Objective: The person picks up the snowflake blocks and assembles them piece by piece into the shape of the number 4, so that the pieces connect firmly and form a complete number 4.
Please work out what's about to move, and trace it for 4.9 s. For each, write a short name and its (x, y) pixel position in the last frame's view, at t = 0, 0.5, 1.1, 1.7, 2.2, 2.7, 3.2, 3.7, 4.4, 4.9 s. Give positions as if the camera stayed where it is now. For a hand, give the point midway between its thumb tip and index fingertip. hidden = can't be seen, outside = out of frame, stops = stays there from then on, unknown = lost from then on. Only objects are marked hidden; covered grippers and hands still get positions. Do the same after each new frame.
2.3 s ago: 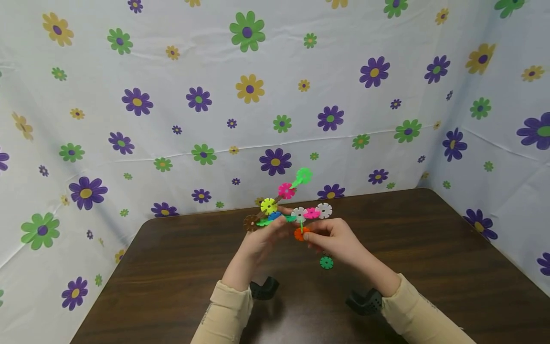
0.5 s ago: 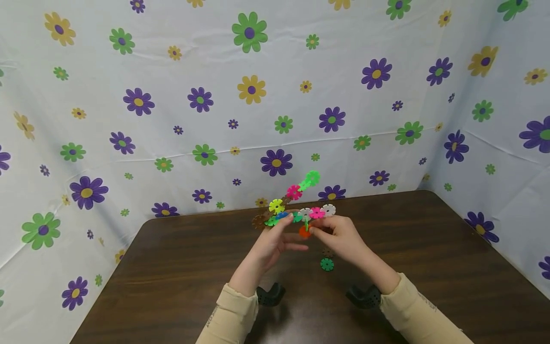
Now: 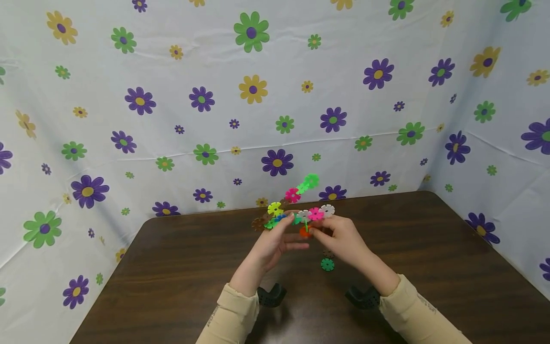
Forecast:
brown snowflake block: (327, 253) (327, 253) (327, 253) (332, 242) (330, 194) (314, 200) (306, 204) (304, 204) (307, 207) (309, 209)
right hand: (310, 233) (319, 231) (328, 253) (330, 244) (330, 192) (316, 197) (307, 202) stops

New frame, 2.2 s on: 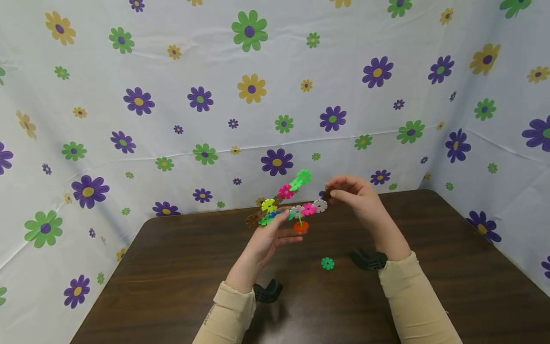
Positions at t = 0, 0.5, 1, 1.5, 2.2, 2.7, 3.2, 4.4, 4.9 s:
brown snowflake block: (327, 193) (312, 199) (304, 203) (302, 204) (305, 207) (306, 209) (303, 207) (299, 207) (297, 204)
left hand: (290, 212) (291, 213) (296, 216) (297, 217) (299, 218) (301, 218) (298, 217) (294, 215) (293, 215)
right hand: (329, 191) (314, 196) (306, 201) (304, 203) (304, 204) (304, 205) (301, 205) (298, 212) (300, 210)

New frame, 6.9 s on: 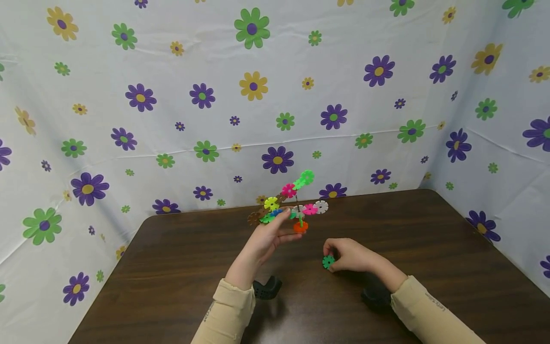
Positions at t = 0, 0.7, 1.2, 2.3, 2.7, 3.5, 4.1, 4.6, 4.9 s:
dark green snowflake block: (328, 261) (329, 196) (309, 191) (298, 191) stops
right hand: (329, 266) (329, 199) (309, 194) (300, 193) (297, 193) (295, 196) (292, 192) (291, 202) (293, 203)

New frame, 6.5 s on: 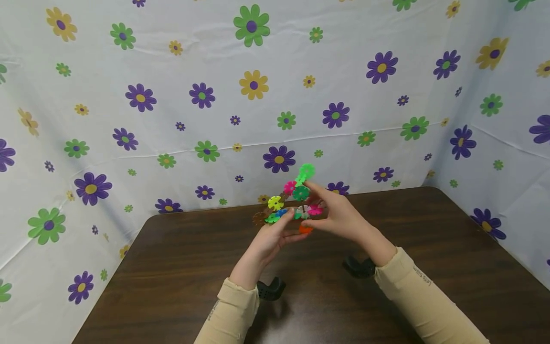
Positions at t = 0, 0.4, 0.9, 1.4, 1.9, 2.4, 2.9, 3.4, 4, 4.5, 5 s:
multicolored snowflake block assembly: (293, 206) (294, 207) (296, 207) (297, 207) (298, 207) (297, 206) (298, 205) (302, 205) (301, 207) (294, 207) (286, 218)
orange snowflake block: (306, 228) (307, 228) (308, 229) (309, 229) (309, 229) (309, 230) (310, 227) (315, 229) (318, 233) (308, 235) (300, 246)
brown snowflake block: (303, 204) (305, 205) (306, 207) (307, 208) (308, 208) (308, 207) (309, 206) (315, 203) (316, 202) (307, 203) (296, 217)
dark green snowflake block: (301, 193) (303, 193) (305, 194) (307, 193) (307, 193) (308, 193) (308, 191) (315, 188) (315, 187) (307, 190) (294, 207)
left hand: (298, 212) (298, 212) (299, 213) (301, 213) (302, 212) (300, 211) (291, 206) (282, 204) (277, 211) (268, 211) (263, 219)
right hand: (303, 205) (304, 218) (306, 217) (307, 218) (308, 217) (307, 218) (308, 216) (314, 215) (315, 215) (305, 217) (294, 228)

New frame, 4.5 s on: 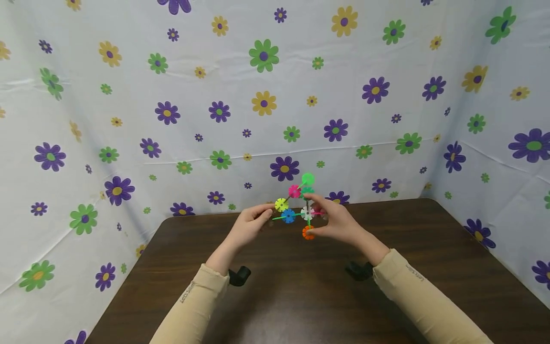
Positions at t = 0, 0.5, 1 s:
multicolored snowflake block assembly: (297, 207) (289, 219) (286, 233)
orange snowflake block: (308, 233) (301, 245) (298, 254)
brown snowflake block: (308, 204) (299, 219) (295, 231)
dark green snowflake block: (308, 193) (297, 209) (293, 225)
left hand: (274, 211) (269, 220) (268, 234)
right hand: (306, 217) (296, 228) (292, 239)

